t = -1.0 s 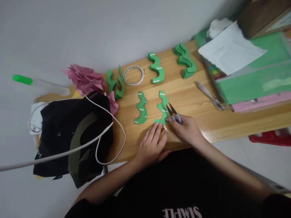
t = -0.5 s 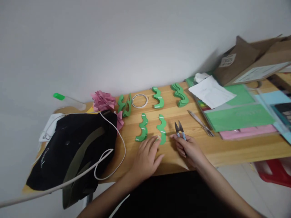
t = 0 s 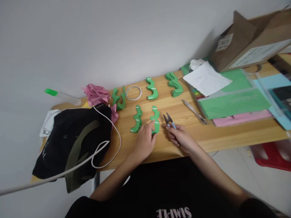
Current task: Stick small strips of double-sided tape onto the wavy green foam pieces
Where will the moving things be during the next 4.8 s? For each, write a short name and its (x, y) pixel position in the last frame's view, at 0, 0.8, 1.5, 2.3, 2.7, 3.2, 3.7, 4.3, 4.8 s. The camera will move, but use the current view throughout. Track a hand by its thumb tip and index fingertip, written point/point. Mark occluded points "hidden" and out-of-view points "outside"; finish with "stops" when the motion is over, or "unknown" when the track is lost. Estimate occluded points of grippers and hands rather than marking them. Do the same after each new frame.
blue-handled thread snips: (170, 122) (167, 119) (156, 77) (160, 80) (158, 85) (162, 83) (145, 114) (124, 94) (139, 98)
wavy green foam piece with tape strips: (155, 119) (156, 120) (150, 85) (151, 88) stops
wavy green foam piece: (122, 97) (122, 97) (122, 97) (122, 97) (122, 97) (122, 97) (122, 97) (121, 99) (131, 100)
left hand: (153, 134)/(155, 122) (154, 131)/(151, 120) (129, 117)/(123, 108) (146, 105)/(144, 91) (150, 100)/(150, 88) (145, 105)/(144, 89) (137, 130)/(132, 115) (122, 117)/(113, 109) (123, 118)/(116, 112)
right hand: (165, 126)/(164, 127) (159, 124)/(163, 129) (151, 86)/(158, 85) (156, 87)/(160, 91) (153, 91)/(156, 90) (157, 90)/(160, 95) (141, 119)/(147, 122) (119, 99)/(128, 104) (134, 106)/(142, 110)

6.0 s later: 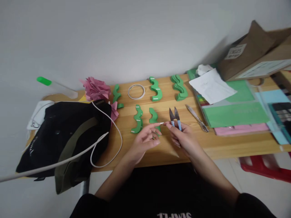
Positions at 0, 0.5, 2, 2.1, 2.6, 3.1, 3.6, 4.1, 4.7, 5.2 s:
blue-handled thread snips: (176, 119) (178, 118) (164, 116) (165, 115) (163, 116) (163, 116) (164, 116) (174, 109) (166, 110) (164, 110)
wavy green foam piece: (154, 121) (154, 121) (149, 116) (150, 116) (154, 118) stops
small white tape strip: (161, 124) (164, 124) hidden hidden hidden hidden hidden (167, 106) (157, 115) (156, 115)
left hand: (160, 141)/(161, 125) (160, 140)/(162, 125) (152, 126)/(154, 124) (151, 126)/(154, 124) (152, 128)/(153, 126) (154, 129)/(156, 125) (155, 132)/(156, 126) stops
right hand: (166, 124)/(165, 126) (167, 123)/(170, 127) (163, 118)/(162, 107) (163, 118)/(162, 106) (162, 120)/(162, 105) (162, 120)/(162, 104) (162, 119)/(162, 105) (167, 112)/(166, 109) (158, 114)/(161, 119) (159, 114)/(162, 119)

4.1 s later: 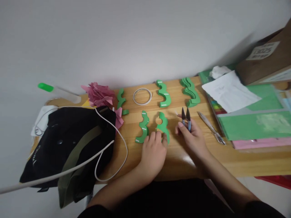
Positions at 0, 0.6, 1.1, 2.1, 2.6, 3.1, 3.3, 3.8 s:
blue-handled thread snips: (186, 119) (176, 119) (174, 118) (173, 117) (169, 135) (170, 135) (172, 132) (186, 118)
wavy green foam piece: (163, 127) (162, 126) (160, 126) (160, 126) (160, 127) (161, 127) (162, 127) (166, 164)
small white tape strip: (177, 115) (165, 124) (164, 124) (163, 123) (163, 124) (164, 124) (164, 123) (165, 126)
left hand: (163, 142)/(164, 135) (163, 142)/(164, 136) (164, 141)/(164, 137) (163, 141)/(164, 136) (163, 141)/(163, 138) (162, 142)/(163, 141) (162, 142)/(163, 138) (144, 109)/(145, 109)
right hand: (178, 122)/(176, 118) (167, 123)/(170, 128) (168, 123)/(171, 128) (165, 124)/(171, 126) (169, 134)/(163, 125) (171, 134)/(166, 125) (173, 133)/(167, 126) (178, 121)/(173, 123)

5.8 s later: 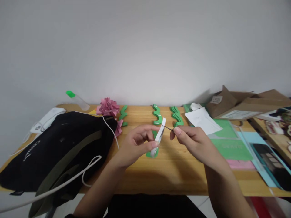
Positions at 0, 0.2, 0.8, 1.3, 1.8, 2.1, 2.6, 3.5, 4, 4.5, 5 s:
blue-handled thread snips: (172, 130) (171, 130) (173, 126) (167, 145) (168, 146) (164, 144) (180, 134) (178, 137) (174, 136) stops
roll of white double-sided tape: (156, 145) (155, 145) (153, 149) (150, 147) (150, 148) (150, 148) (158, 146) stops
small white tape strip: hidden hidden hidden (153, 136) (154, 137) (152, 138) (147, 131) (144, 129) stops
left hand: (161, 144)/(161, 131) (160, 145)/(161, 132) (159, 149)/(161, 135) (161, 149)/(170, 135) (162, 150)/(170, 140) (163, 149)/(166, 146) (162, 147)/(165, 134) (163, 145)/(165, 129) stops
right hand: (172, 129)/(172, 143) (171, 129)/(174, 143) (173, 127)/(179, 142) (164, 148)/(165, 151) (164, 148)/(166, 143) (166, 147)/(152, 135) (182, 135)/(171, 127) (180, 139)/(184, 144) (176, 137)/(180, 145) (174, 136)/(179, 144) (174, 136)/(179, 144)

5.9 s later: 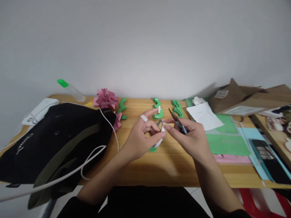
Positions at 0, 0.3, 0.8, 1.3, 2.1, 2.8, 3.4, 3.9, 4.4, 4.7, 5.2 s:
blue-handled thread snips: (178, 122) (177, 118) (183, 114) (199, 113) (192, 109) (187, 131) (187, 130) (186, 130) (194, 118) (188, 116) (195, 112)
roll of white double-sided tape: (159, 134) (155, 143) (157, 140) (160, 137) (167, 144) (170, 148) (171, 152) (170, 154) (168, 143) (167, 138) (166, 123)
small white tape strip: (144, 118) (142, 117) (138, 115) (138, 111) (145, 114) (144, 113) (146, 115) (145, 115) (146, 118) (147, 120) (142, 117)
small white tape strip: (159, 110) (154, 104) (153, 102) (153, 97) (161, 99) (161, 96) (164, 97) (163, 96) (162, 96) (162, 96) (151, 95)
small white tape strip: hidden hidden hidden hidden hidden hidden hidden (180, 117) (176, 112) (173, 109) (156, 102)
left hand: (166, 134)/(158, 109) (163, 132)/(154, 105) (165, 128)/(152, 101) (168, 123)/(151, 95) (173, 135)/(160, 98) (176, 140)/(157, 93) (179, 145)/(160, 95) (177, 145)/(161, 94) unknown
right hand: (164, 125)/(163, 125) (165, 123)/(165, 125) (173, 116)/(168, 113) (184, 117)/(179, 116) (173, 113)/(176, 114) (193, 122)/(189, 144) (192, 121)/(189, 144) (191, 124)/(193, 146) (176, 123)/(175, 123) (174, 120)/(174, 123) (175, 118)/(178, 123)

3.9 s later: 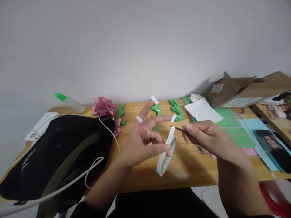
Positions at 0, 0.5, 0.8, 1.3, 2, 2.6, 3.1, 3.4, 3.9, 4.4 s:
blue-handled thread snips: (182, 130) (189, 117) (183, 116) (189, 111) (193, 111) (184, 121) (183, 120) (182, 120) (183, 115) (189, 120)
roll of white double-sided tape: (166, 156) (165, 145) (164, 140) (162, 125) (168, 138) (167, 138) (169, 137) (169, 138) (161, 126) (142, 109)
small white tape strip: (139, 119) (141, 122) (142, 124) (137, 121) (139, 117) (136, 112) (141, 111) (141, 111) (142, 111) hidden
small white tape strip: (155, 99) (155, 99) (155, 99) (144, 99) (150, 88) (146, 79) (154, 78) (155, 79) (152, 84) hidden
small white tape strip: (174, 118) (169, 113) (167, 111) (150, 105) (159, 95) (154, 84) (160, 84) (161, 85) hidden hidden
right hand: (185, 124)/(192, 145) (172, 124)/(172, 124) (170, 121)/(170, 123) (170, 119)/(174, 124) (172, 115)/(172, 109) (187, 117)/(187, 133) (186, 117)/(189, 134) (186, 117)/(190, 135) (187, 114)/(189, 130) (192, 117)/(192, 132)

